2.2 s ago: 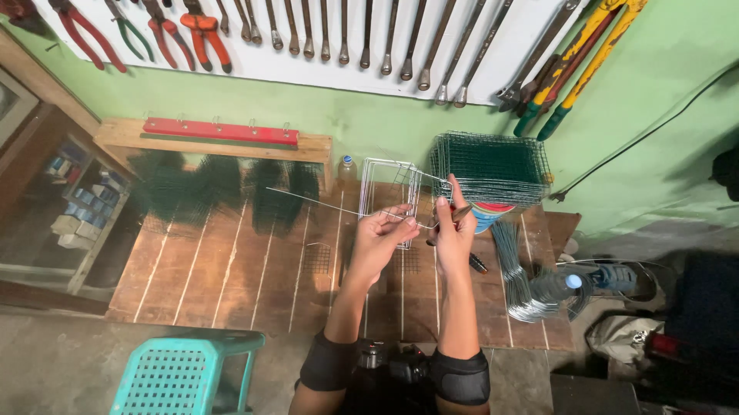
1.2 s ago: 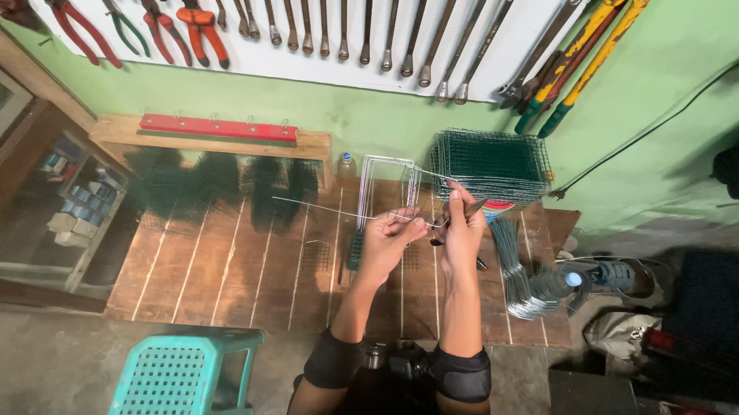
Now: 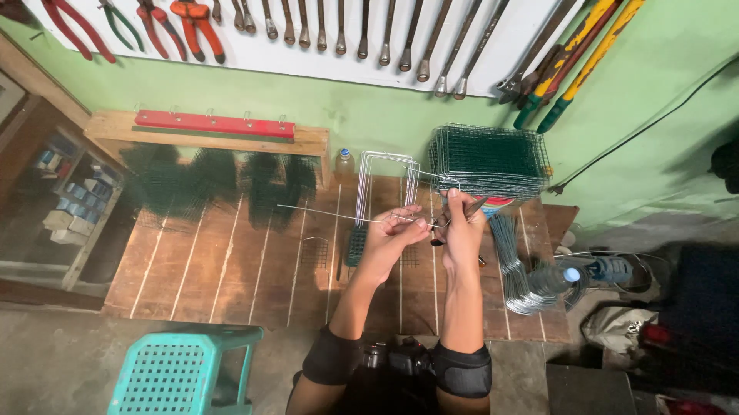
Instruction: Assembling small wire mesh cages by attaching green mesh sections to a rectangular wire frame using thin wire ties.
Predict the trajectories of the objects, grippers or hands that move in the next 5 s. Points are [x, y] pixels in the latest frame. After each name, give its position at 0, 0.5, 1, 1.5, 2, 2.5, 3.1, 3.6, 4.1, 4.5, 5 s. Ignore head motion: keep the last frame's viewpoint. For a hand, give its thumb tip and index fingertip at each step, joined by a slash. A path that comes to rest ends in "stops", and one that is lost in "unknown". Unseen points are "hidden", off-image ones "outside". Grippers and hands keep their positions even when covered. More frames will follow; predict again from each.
bent silver wire frame: [404, 221] [403, 220] [403, 222] [398, 221] [395, 215] [391, 214] [393, 215] [395, 216] [393, 212] [404, 183] [408, 201]
small green mesh piece: [413, 189] [412, 188] [410, 189] [404, 190] [390, 186] [390, 185] [390, 186] [393, 186] [390, 184] [391, 180] [388, 175]
red-handled needle-nose pliers: [466, 212] [466, 213] [461, 213] [461, 214] [452, 227] [447, 222] [454, 217] [465, 209] [466, 196] [449, 203] [439, 206]
left hand: [420, 221]/[421, 209] [415, 219]/[413, 206] [413, 222]/[408, 202] [413, 219]/[409, 205] [399, 210]/[393, 197] [396, 210]/[389, 192] [403, 209]/[393, 189] [402, 215]/[392, 188] [391, 217]/[376, 182] [386, 204]/[361, 181] [397, 209]/[391, 187]
right hand: [454, 191]/[445, 196] [456, 192]/[445, 196] [452, 193]/[441, 198] [450, 194]/[440, 191] [428, 220]/[431, 209] [438, 233]/[422, 210] [438, 207]/[427, 206] [447, 195]/[449, 182] [442, 189]/[441, 182] [440, 202]/[431, 186] [422, 219]/[411, 205]

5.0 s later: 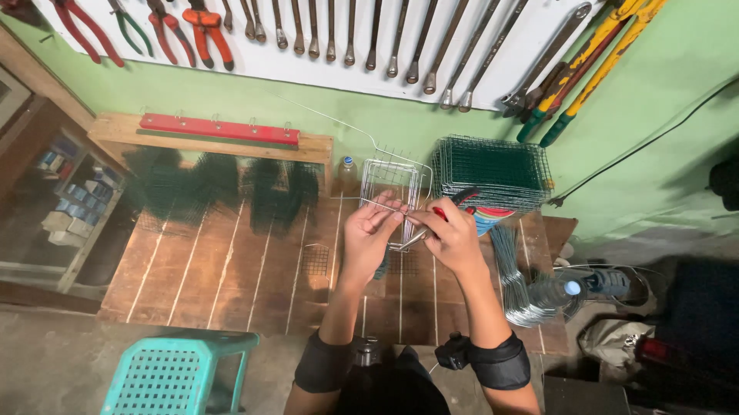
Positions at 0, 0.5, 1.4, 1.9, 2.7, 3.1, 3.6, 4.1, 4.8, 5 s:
bent silver wire frame: [410, 207] [403, 208] [407, 214] [415, 220] [411, 218] [407, 213] [407, 214] [402, 213] [417, 226] [418, 230]
small green mesh piece: [390, 182] [388, 179] [392, 184] [395, 185] [387, 194] [381, 190] [383, 191] [383, 203] [391, 195] [395, 199]
red-handled needle-nose pliers: [441, 213] [438, 214] [437, 218] [443, 227] [436, 227] [412, 241] [408, 244] [409, 253] [440, 214] [441, 215]
left hand: [399, 216]/[393, 193] [399, 213]/[386, 191] [399, 218]/[390, 199] [405, 218]/[397, 203] [404, 225]/[394, 216] [395, 214]/[381, 203] [400, 216]/[385, 199] [397, 219]/[392, 211] [402, 226]/[397, 197] [406, 228]/[406, 205]
right hand: [424, 226]/[413, 211] [422, 228]/[412, 209] [418, 229]/[416, 217] [416, 225]/[435, 211] [420, 221]/[423, 223] [416, 226]/[407, 223] [413, 222]/[396, 228] [411, 218]/[404, 244] [416, 227]/[428, 210] [416, 232]/[429, 212]

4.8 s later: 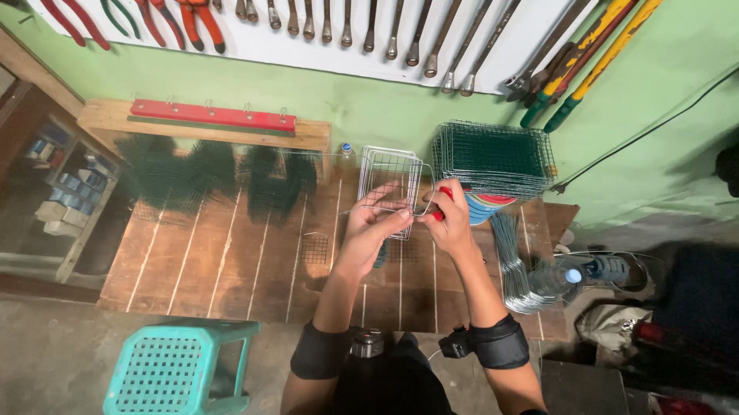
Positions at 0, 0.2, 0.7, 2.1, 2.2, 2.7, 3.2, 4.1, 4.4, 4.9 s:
bent silver wire frame: [416, 214] [417, 219] [421, 225] [414, 209] [415, 208] [416, 208] [421, 218] [420, 219] [423, 219] [431, 206]
small green mesh piece: [389, 182] [394, 186] [403, 194] [385, 185] [386, 185] [387, 194] [395, 183] [397, 189] [396, 183] [390, 203]
red-handled needle-nose pliers: [440, 202] [441, 202] [448, 205] [417, 225] [418, 224] [415, 232] [445, 218] [449, 214] [445, 221] [459, 213]
left hand: [401, 214]/[395, 184] [404, 216]/[404, 193] [409, 221]/[415, 201] [405, 212]/[395, 194] [406, 213]/[396, 193] [407, 213]/[402, 201] [411, 218]/[399, 187] [410, 216]/[406, 195] [412, 217]/[401, 190] [404, 228]/[401, 195]
right hand: [415, 215]/[428, 198] [415, 220]/[429, 200] [421, 230]/[433, 202] [415, 212]/[409, 215] [415, 211]/[413, 221] [417, 218]/[407, 238] [421, 225]/[435, 215] [418, 225]/[441, 217] [414, 228]/[438, 211] [460, 190]/[441, 187]

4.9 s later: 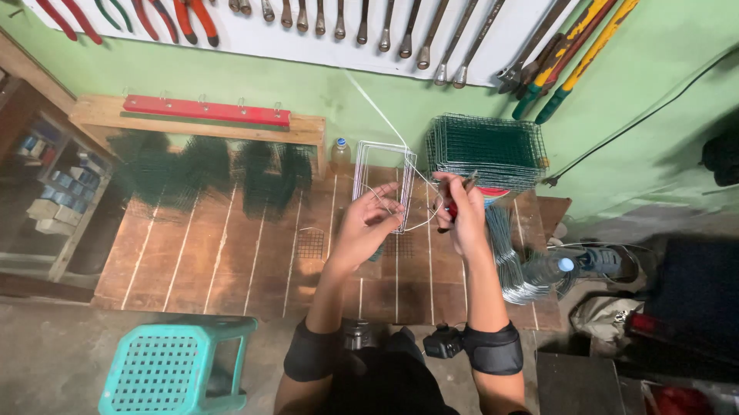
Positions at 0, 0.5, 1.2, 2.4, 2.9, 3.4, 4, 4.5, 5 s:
bent silver wire frame: [427, 196] [396, 216] [390, 193] [383, 196] [387, 195] [390, 190] [382, 193] stops
small green mesh piece: [387, 194] [369, 207] [378, 177] [380, 171] stops
red-handled needle-nose pliers: [455, 203] [428, 203] [427, 213] stops
left hand: [400, 219]/[398, 186] [370, 225]/[383, 203] [394, 206]/[391, 184] [392, 199]/[385, 177] [396, 201]/[386, 177] [402, 201]/[395, 177] [397, 194]/[399, 180] stops
right hand: [455, 180]/[437, 177] [412, 185]/[413, 197] [429, 186]/[428, 202] [414, 198]/[407, 196] [417, 197]/[414, 203] [426, 193]/[423, 202] [411, 195]/[408, 199] [411, 196]/[409, 201] [417, 196]/[416, 203]

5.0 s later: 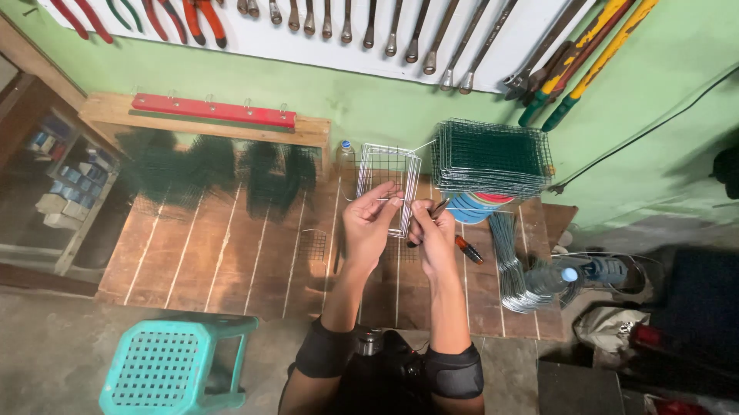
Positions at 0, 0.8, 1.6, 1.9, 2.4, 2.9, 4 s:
bent silver wire frame: [383, 199] [414, 196] [420, 199] stops
small green mesh piece: [383, 175] [396, 170] [398, 172] [404, 172] stops
red-handled needle-nose pliers: [428, 219] [460, 215] [464, 213] [471, 214] stops
left hand: [398, 202]/[393, 183] [422, 198]/[415, 180] [431, 198]/[421, 180] [434, 199]/[428, 181] stops
right hand: [416, 203]/[415, 210] [436, 207]/[434, 205] [445, 204]/[447, 211] [451, 202]/[454, 209] stops

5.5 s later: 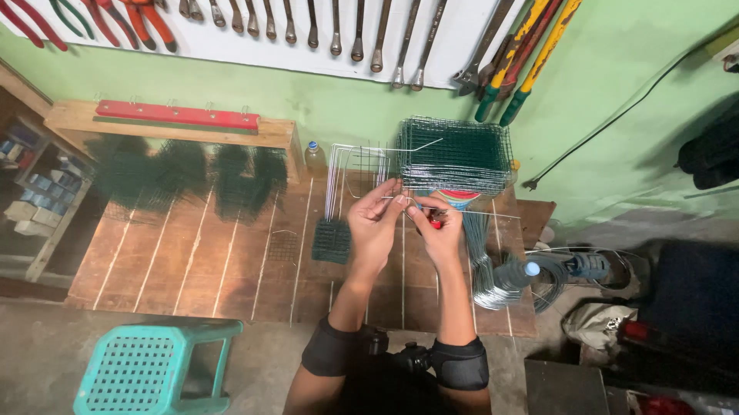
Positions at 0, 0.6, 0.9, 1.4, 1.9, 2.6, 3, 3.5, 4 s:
small green mesh piece: [371, 171] [373, 170] [377, 172] [388, 183] [384, 184] [363, 178] [365, 188] [365, 182] [377, 180]
red-handled needle-nose pliers: [434, 218] [435, 215] [439, 217] [441, 218] [423, 226] [402, 229] [404, 234] [411, 218] [432, 199]
left hand: [402, 199]/[395, 179] [402, 199]/[393, 177] [406, 202]/[398, 179] [410, 207]/[406, 193] [403, 206]/[401, 192] [390, 198]/[380, 181] [390, 199]/[389, 191] [387, 202]/[383, 189] [399, 212]/[396, 190]
right hand: [410, 210]/[413, 203] [408, 207]/[414, 202] [414, 207]/[420, 203] [420, 204]/[426, 209] [416, 207]/[416, 219] [404, 207]/[397, 224] [404, 203]/[399, 228] [399, 209]/[402, 211] [405, 213]/[420, 193]

